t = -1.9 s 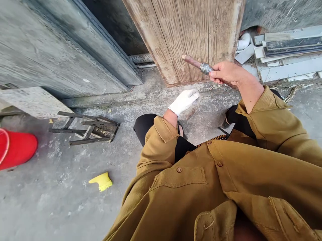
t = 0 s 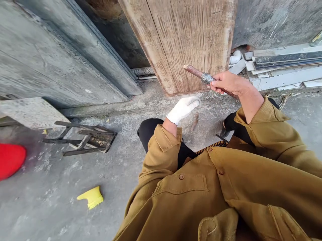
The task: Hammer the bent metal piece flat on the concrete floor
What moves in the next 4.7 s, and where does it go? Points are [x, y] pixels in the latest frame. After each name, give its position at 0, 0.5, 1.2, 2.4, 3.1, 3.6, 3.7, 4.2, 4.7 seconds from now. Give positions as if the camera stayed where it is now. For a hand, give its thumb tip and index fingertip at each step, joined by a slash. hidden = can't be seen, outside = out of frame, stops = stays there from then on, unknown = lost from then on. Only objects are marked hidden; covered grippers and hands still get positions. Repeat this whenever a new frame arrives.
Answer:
wire-wrapped wooden-handled hammering tool: [207, 78] [211, 112] [208, 92] [211, 109] [212, 84] [210, 120] [209, 120] [213, 82] [207, 119]
bent rusty metal piece: [195, 120] [196, 123] [197, 123] [197, 125] [198, 127] [204, 133] [205, 133] [201, 128] hidden
left hand: [199, 102]/[199, 107] [197, 108]/[197, 110] [199, 110]/[197, 114] [203, 113]/[200, 117] [204, 111]/[203, 116] [194, 105]/[194, 109] [195, 105]/[195, 109] [205, 110]/[203, 115] unknown
right hand: [205, 84]/[214, 88] [216, 112]/[221, 111] [211, 96]/[213, 98] [215, 111]/[218, 111] [215, 90]/[217, 90] [216, 122]/[220, 120] [215, 122]/[219, 119] [213, 88]/[215, 89] [213, 121]/[217, 119]

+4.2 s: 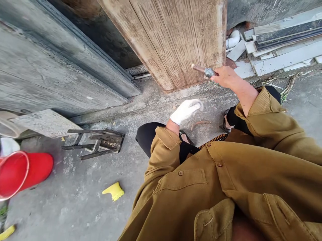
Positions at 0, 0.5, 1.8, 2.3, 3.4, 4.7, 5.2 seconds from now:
wire-wrapped wooden-handled hammering tool: [209, 72] [205, 113] [202, 86] [207, 90] [207, 108] [207, 110] [203, 81]
bent rusty metal piece: [200, 123] hidden [195, 121] [195, 121] [193, 119] [186, 124] [191, 122]
right hand: [209, 79]/[212, 79] [212, 115]/[216, 112] [205, 93]/[210, 93] [212, 94]/[215, 94] [214, 107]/[217, 108] [212, 111]/[215, 109] [206, 86]/[209, 86]

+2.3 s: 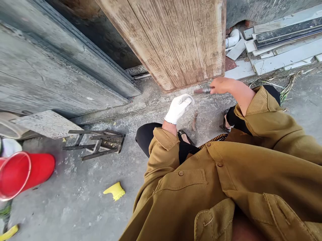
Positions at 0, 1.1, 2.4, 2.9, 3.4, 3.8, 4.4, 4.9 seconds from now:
wire-wrapped wooden-handled hammering tool: [206, 90] [206, 108] [206, 109] [202, 80] [206, 112] [207, 68] [208, 111] [198, 76]
bent rusty metal piece: [195, 120] [192, 119] [185, 124] [190, 122] [187, 126] [192, 127] [198, 127] [194, 122]
left hand: [192, 99]/[193, 104] [193, 101]/[193, 104] [195, 102]/[195, 105] [200, 105]/[199, 109] [196, 103]/[194, 106] stops
right hand: [211, 94]/[214, 93] [213, 107]/[216, 107] [212, 110]/[215, 109] [206, 86]/[209, 86] [213, 113]/[216, 112] [208, 77]/[209, 80] [214, 110]/[218, 110] [200, 87]/[203, 89]

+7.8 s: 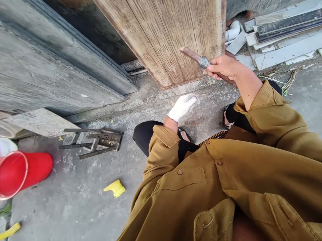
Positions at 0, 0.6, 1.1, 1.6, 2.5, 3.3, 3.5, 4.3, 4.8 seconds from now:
wire-wrapped wooden-handled hammering tool: [204, 62] [206, 108] [204, 76] [209, 114] [208, 102] [213, 119] [208, 101] [211, 120] [205, 88]
bent rusty metal piece: [190, 114] [183, 124] hidden hidden [198, 121] [205, 123] [208, 123] stops
left hand: [198, 97]/[197, 103] [193, 97]/[192, 101] [199, 103]/[198, 107] [192, 101]/[193, 103] [200, 106]/[201, 110] [200, 112]/[202, 114] [201, 109]/[201, 115] [203, 113]/[203, 116] [204, 113]/[204, 115]
right hand: [203, 73]/[208, 76] [213, 106]/[216, 106] [208, 82]/[211, 82] [215, 113]/[218, 112] [211, 107]/[214, 106] [219, 118]/[222, 116] [213, 107]/[216, 107] [218, 118]/[221, 116] [209, 93]/[211, 91]

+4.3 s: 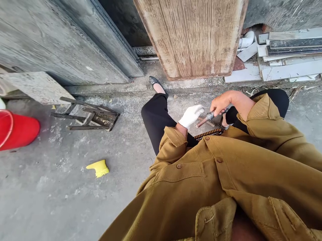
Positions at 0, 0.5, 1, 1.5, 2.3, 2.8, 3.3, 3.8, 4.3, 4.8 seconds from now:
wire-wrapped wooden-handled hammering tool: [209, 116] [209, 86] [211, 115] [210, 87] [205, 80] [212, 109] [207, 79] [212, 114] [214, 76] [211, 113]
bent rusty metal piece: [206, 122] [206, 121] [205, 121] [206, 121] [204, 121] [202, 120] [203, 121] [203, 120] [203, 119] [199, 118]
left hand: [203, 109]/[202, 112] [204, 109]/[204, 112] [200, 107]/[201, 108] [204, 107]/[203, 111] [202, 104]/[202, 109] [198, 103]/[197, 107] [202, 105]/[203, 110] [201, 105]/[200, 109] [202, 105]/[202, 110] [196, 101]/[196, 106]
right hand: [216, 116]/[219, 115] [213, 91]/[215, 91] [217, 116]/[220, 115] [213, 91]/[216, 90] [206, 88]/[208, 92] [217, 110]/[220, 109] [205, 86]/[209, 90] [216, 115]/[219, 113] [215, 81]/[216, 84] [217, 114]/[220, 113]

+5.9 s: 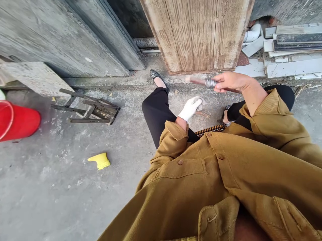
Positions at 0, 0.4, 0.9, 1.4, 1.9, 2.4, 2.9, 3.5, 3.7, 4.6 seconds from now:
wire-wrapped wooden-handled hammering tool: [210, 83] [212, 75] [212, 109] [207, 80] [208, 103] [210, 78] [210, 79] [210, 79] [214, 108] [212, 105]
bent rusty metal piece: [202, 114] [198, 117] [198, 115] [197, 118] [195, 116] [198, 117] [195, 116] [198, 116] [193, 118] [199, 121]
left hand: [204, 99]/[203, 105] [209, 106]/[208, 110] [197, 97]/[197, 101] [208, 105]/[207, 109] [200, 97]/[198, 102] [208, 106]/[207, 110] [199, 97]/[198, 102] [207, 103]/[206, 109] [200, 97]/[199, 103] [207, 106]/[204, 109]
right hand: [210, 89]/[208, 90] [213, 80]/[212, 77] [217, 111]/[213, 111] [208, 86]/[207, 85] [213, 106]/[209, 106] [210, 84]/[212, 82] unknown

